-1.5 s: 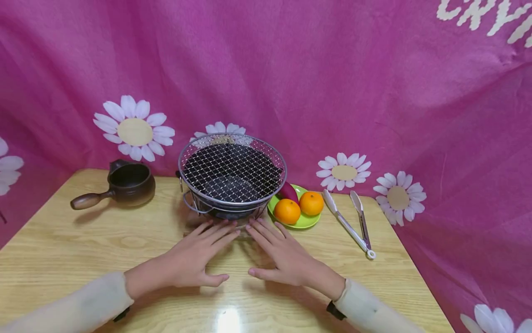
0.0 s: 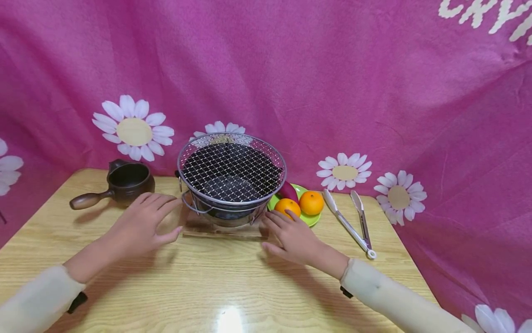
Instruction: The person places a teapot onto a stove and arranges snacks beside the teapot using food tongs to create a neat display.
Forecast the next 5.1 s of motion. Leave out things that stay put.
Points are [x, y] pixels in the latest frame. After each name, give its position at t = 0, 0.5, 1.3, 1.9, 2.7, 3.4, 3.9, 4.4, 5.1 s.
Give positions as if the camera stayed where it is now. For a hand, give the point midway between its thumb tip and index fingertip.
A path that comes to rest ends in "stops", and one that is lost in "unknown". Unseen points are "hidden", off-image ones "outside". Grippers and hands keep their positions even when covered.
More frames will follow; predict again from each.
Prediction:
left hand: [190, 211] [168, 192] [143, 182] [132, 184] [118, 193] [113, 195] [111, 196] [113, 195] [115, 198]

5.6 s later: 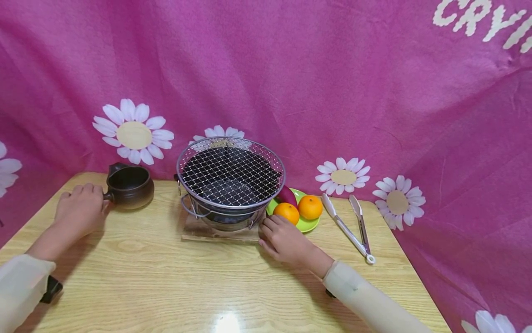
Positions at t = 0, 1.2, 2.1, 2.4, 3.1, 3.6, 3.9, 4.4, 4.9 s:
dark brown clay teapot with side handle: [130, 188] [138, 189] [142, 169] [143, 157] [152, 138] [161, 126] [171, 125] [191, 124] [208, 126]
left hand: [115, 200] [121, 199] [119, 182] [119, 172] [126, 152] [135, 141] [145, 138] [164, 133] [182, 133]

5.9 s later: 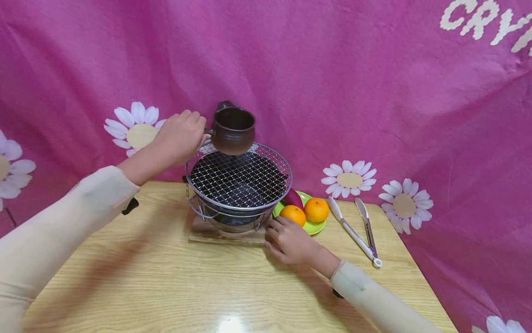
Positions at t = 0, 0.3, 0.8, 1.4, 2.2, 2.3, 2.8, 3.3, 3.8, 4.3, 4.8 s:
dark brown clay teapot with side handle: [233, 130] [237, 131] [240, 135] [243, 140] stops
left hand: [209, 134] [213, 134] [217, 137] [220, 141] stops

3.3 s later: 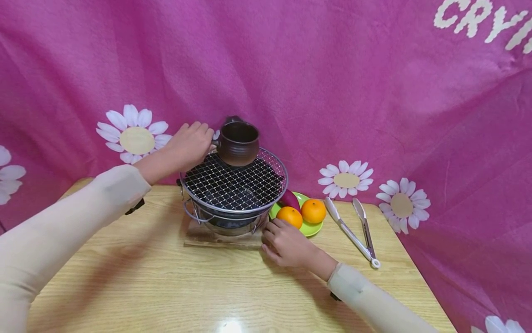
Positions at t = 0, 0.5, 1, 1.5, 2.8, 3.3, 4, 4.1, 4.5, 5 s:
left hand: [217, 145] [217, 144] [217, 143] [218, 143] [220, 143] [220, 142] [209, 140] [207, 140] [202, 151] [193, 157]

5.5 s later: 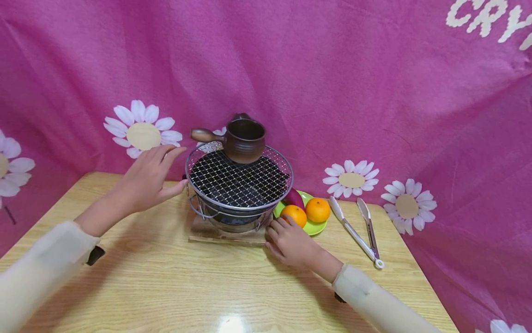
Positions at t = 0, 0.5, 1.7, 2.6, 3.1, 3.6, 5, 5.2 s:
left hand: [192, 164] [190, 186] [201, 214] [207, 214] stops
right hand: [270, 235] [270, 236] [302, 208] [355, 202] [358, 213] [359, 217] [355, 223] [355, 222]

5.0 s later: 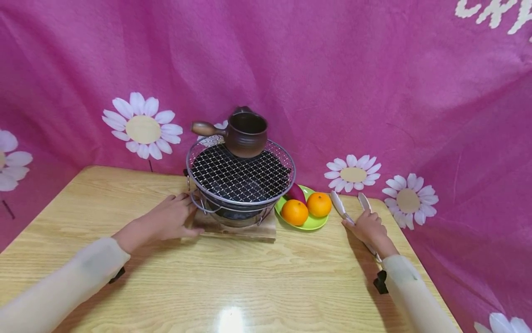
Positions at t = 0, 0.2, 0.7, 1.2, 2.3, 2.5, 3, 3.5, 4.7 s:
white and metal food tongs: [361, 224] [360, 224] [365, 218] [369, 211] [351, 190] [348, 191] [341, 196] [339, 202] [334, 211]
right hand: [356, 218] [356, 217] [361, 214] [366, 206] [348, 189] [343, 190] [334, 194] [332, 200] [327, 209]

